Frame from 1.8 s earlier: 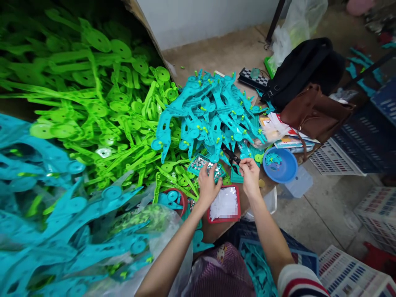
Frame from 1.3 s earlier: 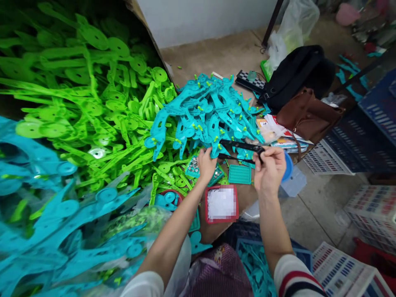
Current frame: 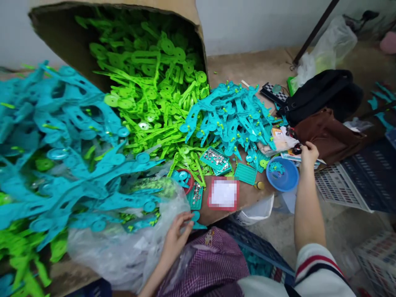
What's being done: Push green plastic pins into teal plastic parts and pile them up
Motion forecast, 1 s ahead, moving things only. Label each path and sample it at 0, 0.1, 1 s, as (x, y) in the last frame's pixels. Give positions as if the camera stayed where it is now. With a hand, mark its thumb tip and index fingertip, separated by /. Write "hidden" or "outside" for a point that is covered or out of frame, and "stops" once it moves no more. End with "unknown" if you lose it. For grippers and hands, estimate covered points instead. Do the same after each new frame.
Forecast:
black long-bladed tool: (294, 150) (295, 151) (279, 149)
left hand: (191, 223)/(195, 216) (185, 215)/(187, 209) (184, 230)/(186, 215)

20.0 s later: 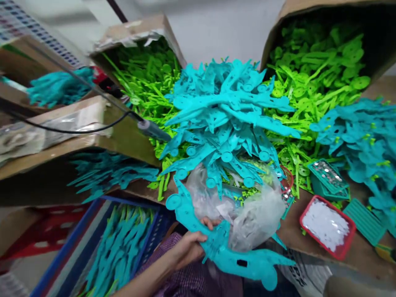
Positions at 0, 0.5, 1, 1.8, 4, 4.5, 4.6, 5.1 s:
long teal plastic part: (218, 246) (202, 239) (157, 259) (172, 241) (170, 244) (161, 244) (162, 239) (160, 238)
left hand: (206, 238)/(210, 229) (194, 239)/(199, 234) (154, 259)/(158, 251) (155, 227)/(166, 216) unknown

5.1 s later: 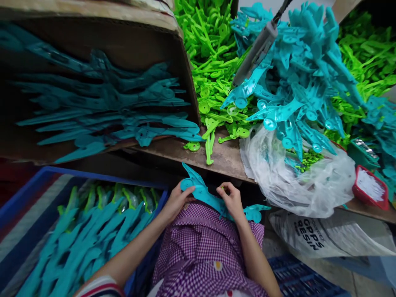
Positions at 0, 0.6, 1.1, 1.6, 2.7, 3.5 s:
long teal plastic part: (220, 204) (217, 209) (222, 223) (226, 230) (230, 207) (223, 209)
small green plastic pin: hidden (198, 184) hidden hidden (200, 193) (187, 195)
left hand: (195, 186)/(194, 182) (197, 195)/(192, 183) (197, 203)/(194, 193) (201, 210)/(197, 199) (206, 202)/(201, 192) (195, 204)/(190, 197)
right hand: (217, 188)/(218, 188) (201, 185)/(198, 183) (200, 198)/(196, 198) (203, 205)/(198, 203) (254, 187)/(251, 178) (306, 175)/(307, 168)

